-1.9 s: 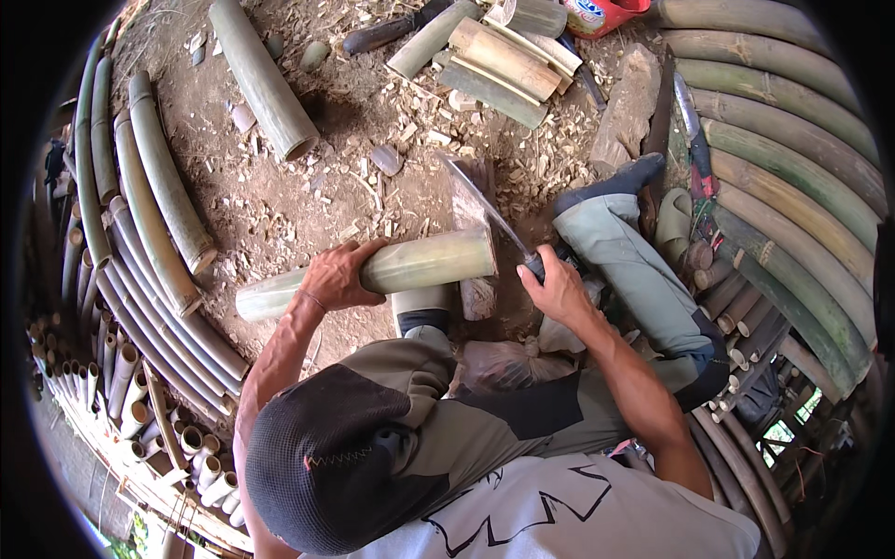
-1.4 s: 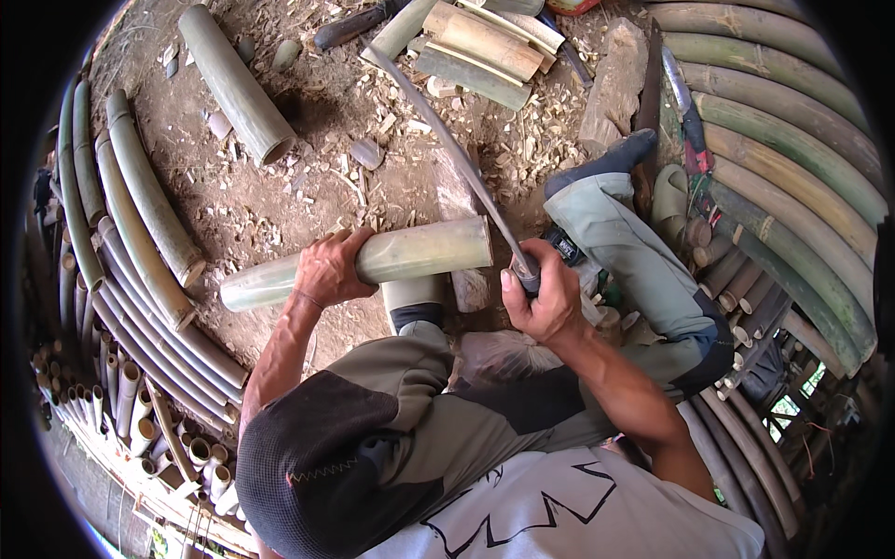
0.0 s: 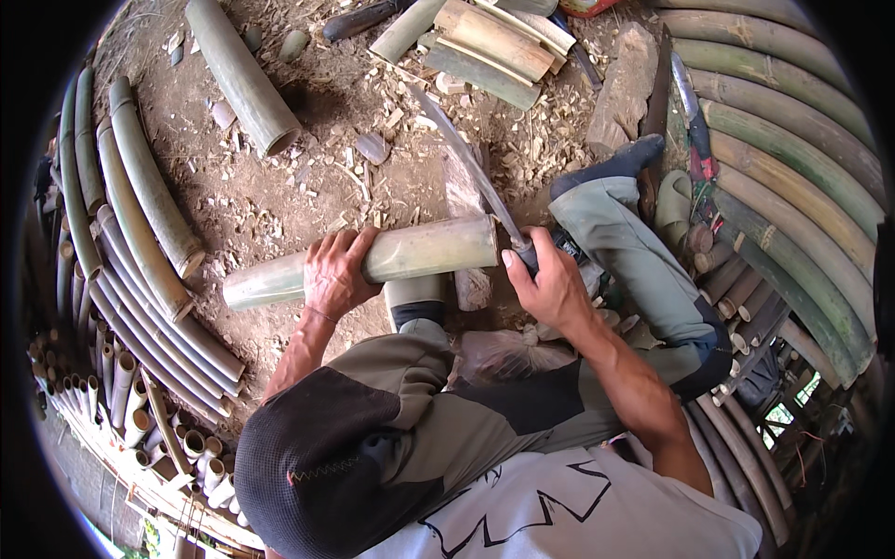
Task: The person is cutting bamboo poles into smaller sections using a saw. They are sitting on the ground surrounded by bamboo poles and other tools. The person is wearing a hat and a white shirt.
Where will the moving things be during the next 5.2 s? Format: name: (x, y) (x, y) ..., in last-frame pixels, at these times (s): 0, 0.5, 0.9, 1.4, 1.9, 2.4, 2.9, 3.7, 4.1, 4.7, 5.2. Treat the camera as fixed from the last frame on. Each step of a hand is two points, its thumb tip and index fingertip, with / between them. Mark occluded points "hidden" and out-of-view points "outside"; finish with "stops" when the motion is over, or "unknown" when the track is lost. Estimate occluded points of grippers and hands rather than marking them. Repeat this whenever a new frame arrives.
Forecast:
machete: (475, 175) (488, 137) (491, 149) (489, 200) (475, 171) (497, 133) (486, 203) (484, 208) (461, 161) (482, 204) (480, 183)

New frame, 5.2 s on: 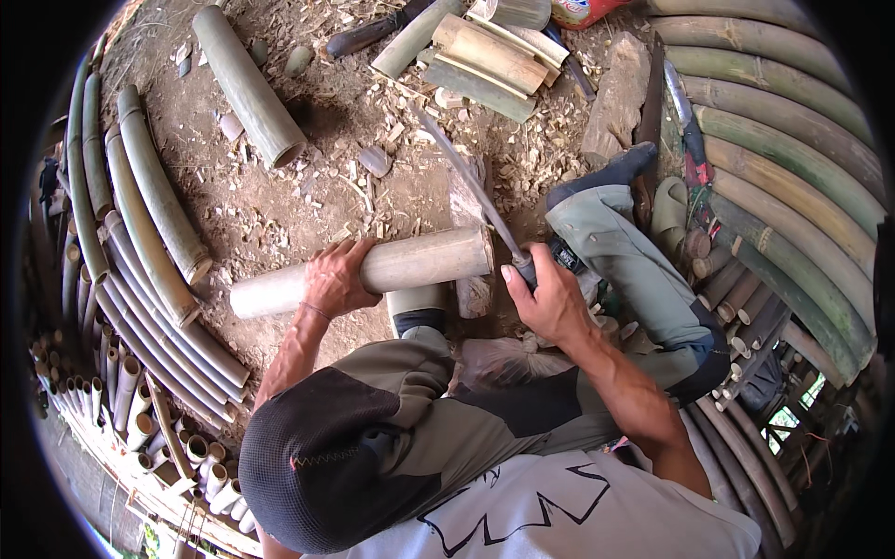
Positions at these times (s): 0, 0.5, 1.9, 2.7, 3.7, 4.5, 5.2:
machete: (477, 191) (498, 146) (498, 217) (484, 215) (537, 196) (537, 218) (551, 205)
short bamboo tube: (362, 268) (365, 271) (369, 252) (371, 258) (351, 268) (194, 156) (194, 156)
longer bamboo tube with node: (154, 184) (154, 184) (154, 184) (154, 184) (154, 184) (154, 182) (103, 357)
left hand: (374, 293)/(373, 239) (378, 284)/(369, 243) (370, 276)/(372, 233) (372, 268)/(370, 232) (345, 286)/(333, 244) (213, 244)/(189, 260) (91, 440)/(93, 461)
right hand: (507, 270)/(524, 250) (511, 273)/(527, 248) (515, 275)/(531, 257) (514, 272)/(528, 253) (547, 270)/(557, 262) (548, 281)/(553, 279) (555, 276)/(559, 271)

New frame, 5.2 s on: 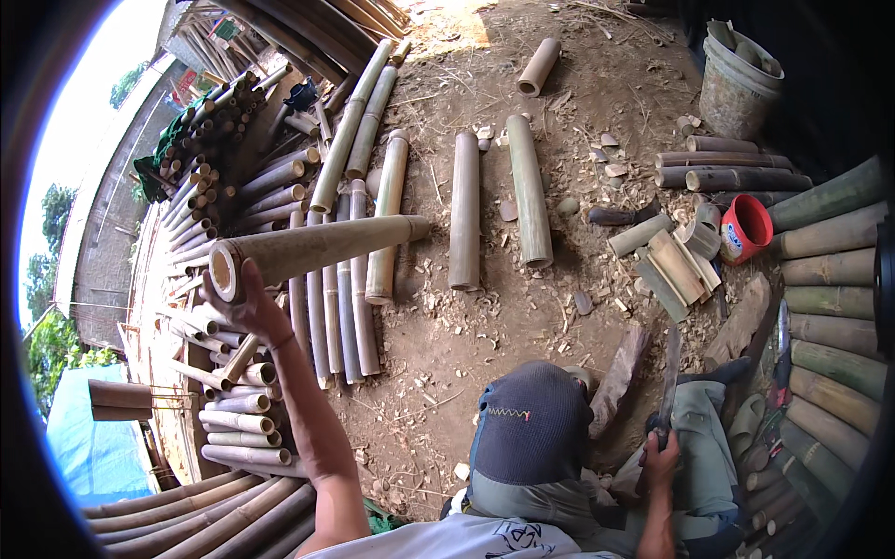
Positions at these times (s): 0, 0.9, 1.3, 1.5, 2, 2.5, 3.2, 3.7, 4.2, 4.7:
machete: (668, 383) (685, 370) (707, 392) (691, 383) (641, 358) (625, 372) (617, 355) (620, 363) (639, 321) (618, 374)
longer bamboo tube with node: (322, 246) (536, 364) (508, 355) (493, 355) (511, 366) stops
left hand: (260, 259)/(224, 267) (570, 407)/(602, 377) (553, 385)/(577, 356) (531, 378)/(553, 351) (545, 393)/(571, 363) (551, 401)/(566, 367) stops
right hand: (650, 433)/(652, 434) (672, 415)/(681, 409) (680, 437)/(681, 434) (665, 434)/(671, 428) (641, 401)/(653, 396) (623, 421)/(638, 410) (619, 409)/(634, 398) (620, 407)/(634, 400) (623, 402)/(637, 391) (620, 409)/(632, 403)

